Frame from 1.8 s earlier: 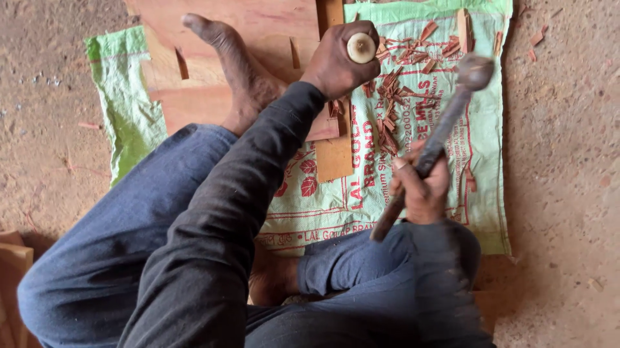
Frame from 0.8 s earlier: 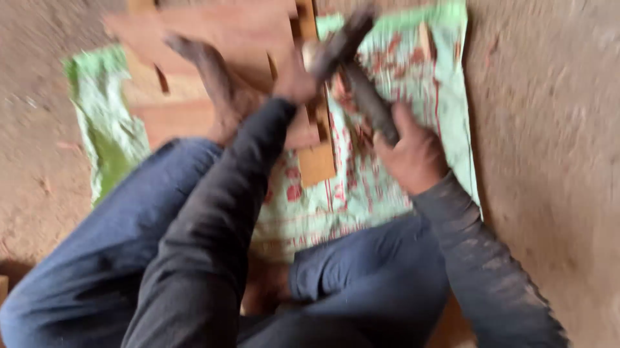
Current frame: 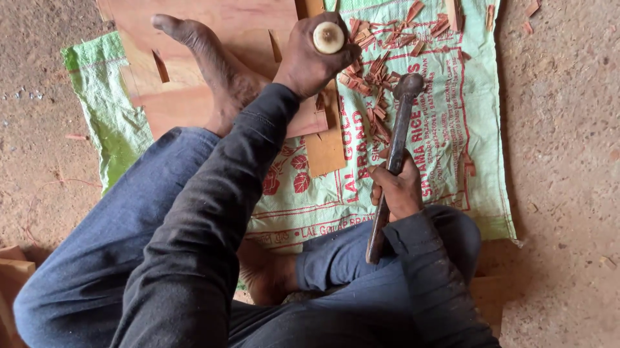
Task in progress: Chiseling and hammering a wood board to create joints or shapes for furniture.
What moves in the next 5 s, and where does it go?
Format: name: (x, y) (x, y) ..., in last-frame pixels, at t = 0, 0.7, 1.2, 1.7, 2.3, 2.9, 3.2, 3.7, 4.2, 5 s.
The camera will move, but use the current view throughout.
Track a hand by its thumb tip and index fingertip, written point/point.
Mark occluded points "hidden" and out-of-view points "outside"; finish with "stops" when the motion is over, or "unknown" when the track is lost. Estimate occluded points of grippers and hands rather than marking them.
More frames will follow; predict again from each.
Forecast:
metal ball-peen hammer: (397, 147) (392, 147) (424, 121) (408, 128) (402, 130) (542, 96) (377, 95) (406, 151) (404, 148) (371, 117)
chisel with wooden handle: (328, 38) (336, 38) (326, 34) (339, 34) (357, 85) (343, 52) (329, 58) (335, 49) (337, 53) (333, 71)
left hand: (360, 49)/(342, 45) (363, 53)/(344, 47) (350, 48)/(334, 36) (364, 49)/(349, 39) (372, 92)/(364, 62) (366, 69)/(353, 58) (352, 70)/(343, 36) (357, 67)/(344, 60) (358, 70)/(345, 63) (353, 75)/(342, 55)
right hand: (372, 168)/(382, 155) (369, 168)/(379, 156) (382, 160)/(397, 144) (376, 160)/(390, 144) (373, 158)/(387, 144) (446, 120)/(494, 95) (398, 132)/(412, 108) (374, 175)/(389, 162) (372, 174)/(386, 161) (383, 150)/(396, 128)

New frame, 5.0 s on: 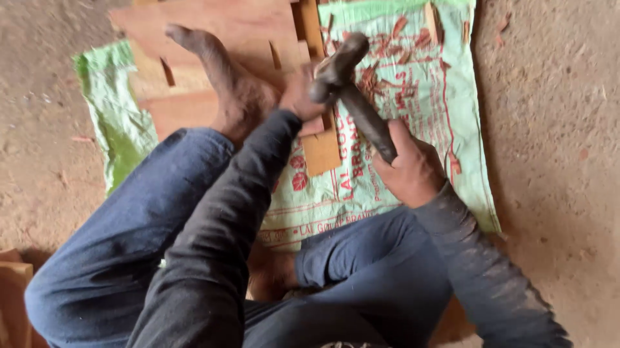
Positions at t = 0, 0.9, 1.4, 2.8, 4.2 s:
metal ball-peen hammer: (363, 114) (395, 138) (504, 110) (398, 150) (397, 151)
chisel with wooden handle: (325, 72) (327, 57) (328, 58) (333, 15) (339, 15)
left hand: (344, 75)/(333, 56) (347, 70)/(336, 63) (347, 73)/(336, 65) (369, 22)/(346, 24) (369, 31)/(351, 28)
right hand: (375, 146)/(387, 124) (371, 174)/(383, 157) (433, 136)/(464, 123) (377, 161)/(389, 158) (378, 163)/(389, 156)

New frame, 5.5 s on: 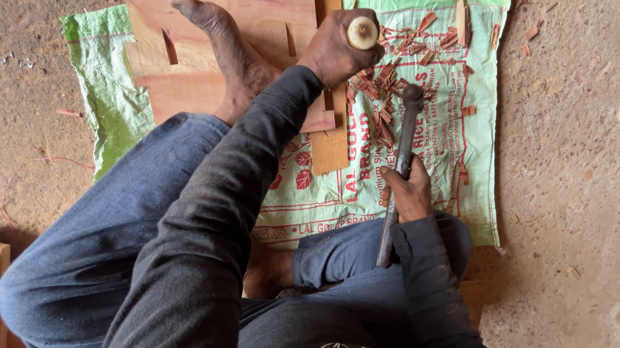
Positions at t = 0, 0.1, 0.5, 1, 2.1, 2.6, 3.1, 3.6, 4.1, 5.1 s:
metal ball-peen hammer: (402, 159) (413, 148) (435, 89) (433, 82) (437, 75) (408, 78) (396, 159) (389, 163) stops
chisel with wooden handle: (362, 34) (362, 36) (362, 36) (359, 23) (350, 35) (346, 30) (350, 17) (353, 33) (360, 37) (369, 36)
left hand: (385, 52)/(372, 43) (384, 54)/(373, 46) (380, 56)/(369, 47) (378, 43)/(365, 37) (373, 55)/(368, 39) (363, 58)/(360, 30) (373, 34)/(358, 31) (377, 49)/(361, 45) (378, 58)/(369, 46) (387, 55)/(379, 35)
right hand: (384, 169)/(394, 160) (388, 167)/(401, 151) (405, 124)/(433, 98) (408, 121)/(436, 92) (416, 116)/(437, 102) (396, 119)/(416, 100) (370, 174)/(383, 162) (366, 174)/(377, 163) stops

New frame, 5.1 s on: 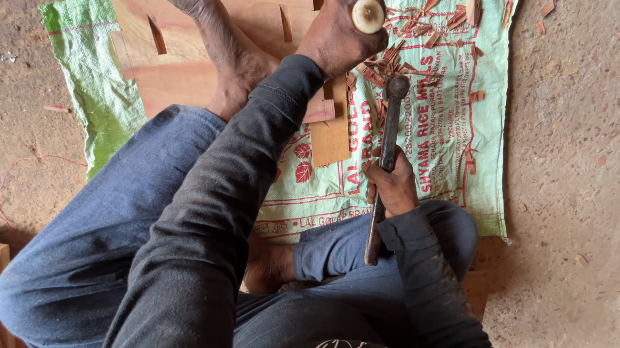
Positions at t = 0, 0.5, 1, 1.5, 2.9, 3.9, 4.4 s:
metal ball-peen hammer: (387, 153) (469, 88) (469, 82) (419, 106) (395, 79) (393, 94) (413, 106)
chisel with wooden handle: (368, 16) (368, 29) (364, 34) (359, 13) (360, 28) (346, 14) (357, 23)
left hand: (388, 38)/(379, 15) (385, 50)/(378, 35) (381, 56)/(372, 36) (379, 36)/(365, 30) (382, 55)/(374, 37) (360, 35)/(360, 28) (376, 46)/(366, 35)
right hand: (365, 167)/(373, 156) (419, 127)/(443, 108) (428, 108)/(448, 92) (398, 148)/(417, 139) (410, 116)/(430, 102) (389, 139)/(408, 125) (396, 146)/(417, 137)

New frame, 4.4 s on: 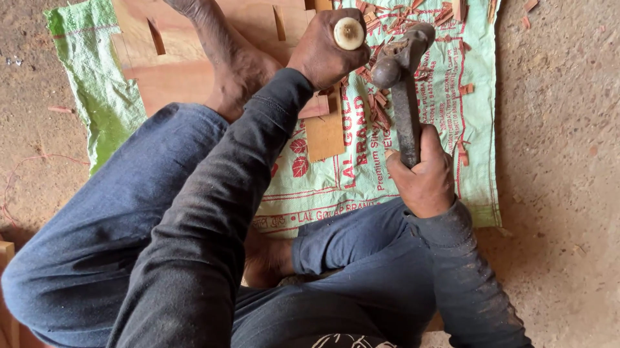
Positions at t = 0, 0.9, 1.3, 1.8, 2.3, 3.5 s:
metal ball-peen hammer: (406, 111) (406, 107) (431, 93) (449, 79) (419, 104) (433, 108)
chisel with wooden handle: (349, 34) (354, 41) (349, 49) (348, 50) (332, 24) (352, 46)
left hand: (368, 55)/(358, 45) (372, 61)/(364, 47) (364, 67)/(357, 54) (365, 69)/(358, 54) (361, 38)/(352, 34) (369, 63)/(360, 52)
right hand: (391, 150)/(410, 141) (392, 148)/(409, 136) (405, 131)/(428, 118) (407, 120)/(429, 108) (394, 143)/(411, 130) (408, 142)/(429, 131)

